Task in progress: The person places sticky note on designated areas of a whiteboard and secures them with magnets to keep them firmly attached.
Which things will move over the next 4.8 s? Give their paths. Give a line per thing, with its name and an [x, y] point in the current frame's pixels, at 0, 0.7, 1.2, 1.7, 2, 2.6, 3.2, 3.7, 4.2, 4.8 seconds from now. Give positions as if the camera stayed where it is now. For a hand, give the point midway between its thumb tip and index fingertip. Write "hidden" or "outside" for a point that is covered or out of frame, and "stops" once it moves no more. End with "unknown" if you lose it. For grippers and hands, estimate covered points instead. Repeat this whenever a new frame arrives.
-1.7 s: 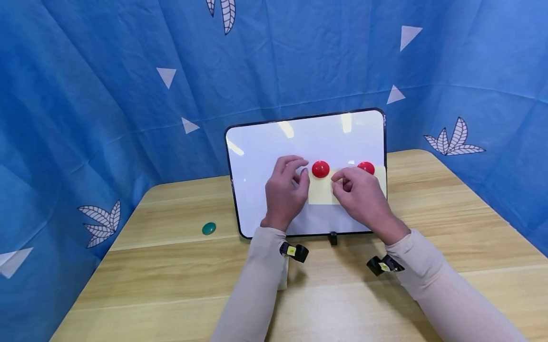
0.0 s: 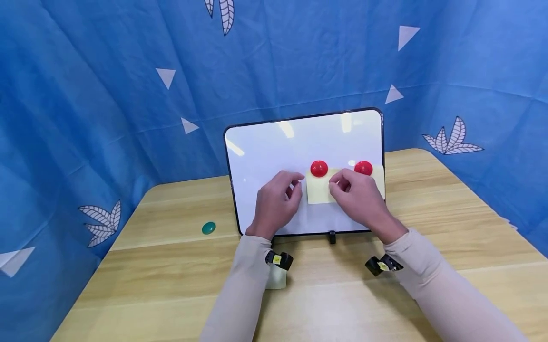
left hand: [298, 181] [286, 193] [271, 201] [251, 199] [235, 195] [212, 198] [206, 210] [204, 215] [204, 220] [204, 224]
right hand: [327, 186] [300, 223] [290, 249] [283, 262] [282, 264] [282, 268] [277, 269] [280, 275] [283, 278] [284, 273]

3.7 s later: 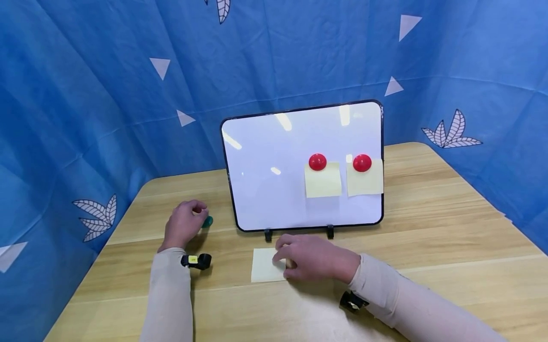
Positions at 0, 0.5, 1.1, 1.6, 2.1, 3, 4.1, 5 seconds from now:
pale yellow sticky note: [269, 265] [271, 267] [275, 268] [277, 268] [277, 270] [272, 258] [274, 253] [277, 251]
left hand: [201, 210] [201, 215] [201, 219] [203, 222] [203, 224] [205, 219] [206, 219] [210, 215]
right hand: [278, 269] [281, 273] [282, 268] [282, 263] [283, 267] [273, 258] [276, 254] [279, 251]

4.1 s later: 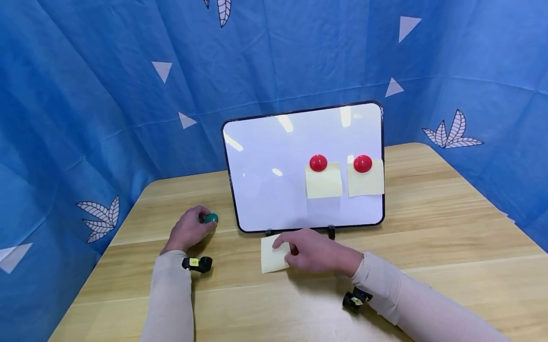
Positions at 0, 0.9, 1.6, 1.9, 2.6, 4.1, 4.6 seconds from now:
green round magnet: [211, 219] [213, 216] [216, 213] [216, 212] [217, 206] [213, 188] [215, 186]
pale yellow sticky note: [276, 254] [278, 251] [275, 244] [276, 240] [277, 237] [273, 232] [276, 227]
left hand: [208, 220] [211, 216] [214, 216] [214, 214] [214, 207] [208, 186] [210, 185]
right hand: [278, 254] [281, 251] [277, 244] [276, 239] [277, 235] [278, 237] [280, 232]

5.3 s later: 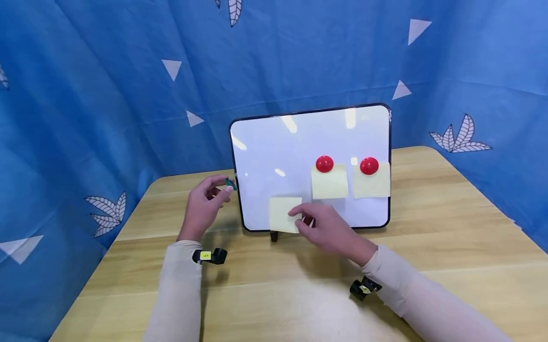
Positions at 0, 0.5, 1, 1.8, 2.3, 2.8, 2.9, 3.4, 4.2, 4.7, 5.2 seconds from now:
green round magnet: [230, 183] [228, 180] [233, 176] [254, 175] [264, 172] [268, 168] [268, 167] [274, 168] stops
pale yellow sticky note: [285, 215] [285, 199] [283, 187] [281, 187] stops
left hand: [227, 183] [225, 178] [228, 175] [252, 175] [261, 172] [267, 168] [269, 168] stops
right hand: [290, 221] [288, 207] [286, 195] [286, 194] [285, 193] [283, 191] [284, 191] [284, 190] [284, 189] [284, 189] [286, 194]

